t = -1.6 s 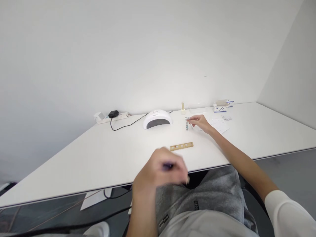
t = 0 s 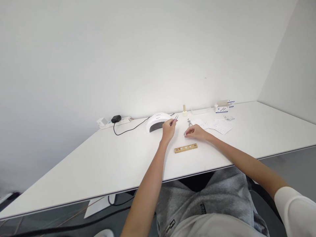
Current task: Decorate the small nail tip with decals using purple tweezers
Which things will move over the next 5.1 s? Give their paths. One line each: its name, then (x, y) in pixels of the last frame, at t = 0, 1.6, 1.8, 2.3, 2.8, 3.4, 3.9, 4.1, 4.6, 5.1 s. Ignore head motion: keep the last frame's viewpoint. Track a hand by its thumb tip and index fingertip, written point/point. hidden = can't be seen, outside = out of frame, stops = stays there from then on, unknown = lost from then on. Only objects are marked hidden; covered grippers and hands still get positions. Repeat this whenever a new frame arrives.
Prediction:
purple tweezers: (174, 120) hidden hidden hidden hidden (174, 124) (178, 129) (177, 130) (177, 129) (177, 126)
right hand: (185, 136)/(185, 135) (200, 116)/(199, 118) (199, 117)/(198, 119) (201, 116)/(199, 118) (205, 117)/(204, 119) (220, 116)/(219, 117) (211, 124)/(213, 120) (211, 127)/(213, 122) (210, 128)/(214, 121) (215, 113)/(214, 114)

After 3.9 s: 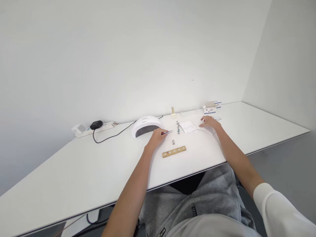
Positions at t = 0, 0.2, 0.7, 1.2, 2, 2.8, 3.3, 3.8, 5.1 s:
purple tweezers: (166, 132) (166, 133) (166, 133) (166, 129) (164, 122) (162, 121) (166, 121) (169, 130) (171, 133)
white nail decal sheet: (188, 127) (188, 127) (188, 127) (188, 127) (177, 122) (171, 126) (176, 123) (174, 124) (175, 126)
left hand: (166, 133)/(169, 131) (166, 133)/(168, 132) (166, 133)/(168, 132) (165, 129)/(168, 129) (164, 121)/(166, 122) (167, 121)/(166, 125) (167, 121)/(168, 122) (174, 124)/(173, 128) (177, 127)/(175, 130)
right hand: (200, 125)/(202, 121) (200, 128)/(202, 122) (199, 129)/(202, 122) (203, 114)/(203, 115) (182, 118)/(184, 122) (177, 124)/(178, 127) (181, 121)/(181, 123) (179, 123)/(178, 123) (180, 120)/(182, 123)

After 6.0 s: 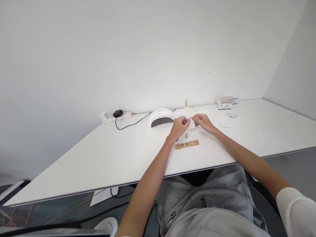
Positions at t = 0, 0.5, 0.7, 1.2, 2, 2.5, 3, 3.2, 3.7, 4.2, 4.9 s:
purple tweezers: (185, 127) (185, 127) (185, 127) (185, 127) (185, 127) (185, 127) (181, 118) (184, 119) (180, 121) stops
left hand: (191, 121)/(187, 125) (190, 121)/(187, 125) (190, 121)/(187, 125) (190, 121)/(187, 125) (191, 120)/(188, 125) (190, 121)/(187, 125) (186, 116)/(188, 117) (186, 118)/(190, 116) (187, 119)/(190, 119) stops

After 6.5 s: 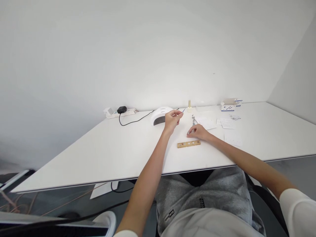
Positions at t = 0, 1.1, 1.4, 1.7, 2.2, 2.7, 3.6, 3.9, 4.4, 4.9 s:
purple tweezers: (180, 114) (186, 118) (186, 118) (186, 118) (186, 118) (185, 118) (179, 112) (181, 117) (181, 113) (183, 114)
nail tip on small metal stand: (188, 134) (198, 117) (197, 117) (197, 117) (197, 118) (197, 118) (196, 119) stops
left hand: (184, 113)/(181, 114) (190, 118)/(191, 120) (190, 118)/(192, 120) (190, 118)/(192, 120) (190, 118)/(192, 120) (190, 118)/(192, 120) (184, 111)/(183, 110) (183, 109)/(180, 112) stops
right hand: (187, 136)/(188, 134) (198, 118)/(197, 116) (198, 118)/(197, 116) (198, 118)/(197, 116) (198, 118)/(197, 117) (198, 118)/(197, 117) (196, 120)/(196, 119) (194, 122)/(195, 121) stops

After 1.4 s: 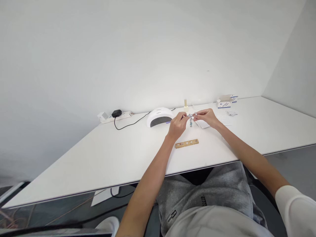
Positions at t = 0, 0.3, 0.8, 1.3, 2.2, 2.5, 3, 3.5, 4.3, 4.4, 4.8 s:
purple tweezers: (183, 117) (183, 117) (182, 118) (182, 118) (175, 112) (178, 117) (177, 113) stops
left hand: (187, 117)/(189, 120) (186, 117)/(189, 119) (187, 117)/(189, 119) (187, 117)/(189, 119) (180, 110)/(179, 109) (179, 109)/(176, 111) stops
right hand: (194, 116)/(194, 115) (195, 117)/(194, 115) (194, 117)/(194, 115) (194, 117)/(194, 115) (192, 119)/(193, 118) (191, 121)/(192, 120) (190, 121)/(191, 121) (189, 121)/(191, 121) (190, 119)/(193, 120) stops

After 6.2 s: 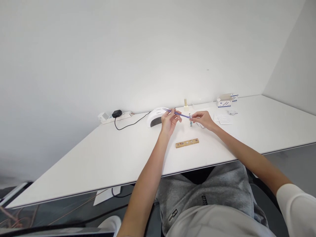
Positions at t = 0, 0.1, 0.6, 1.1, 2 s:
nail tip on small metal stand: (191, 118) (191, 119) (191, 118) (190, 119) (186, 134)
right hand: (189, 120)/(191, 119) (189, 120)/(191, 119) (189, 121)/(191, 119) (189, 122)/(191, 121) (185, 136)/(186, 134)

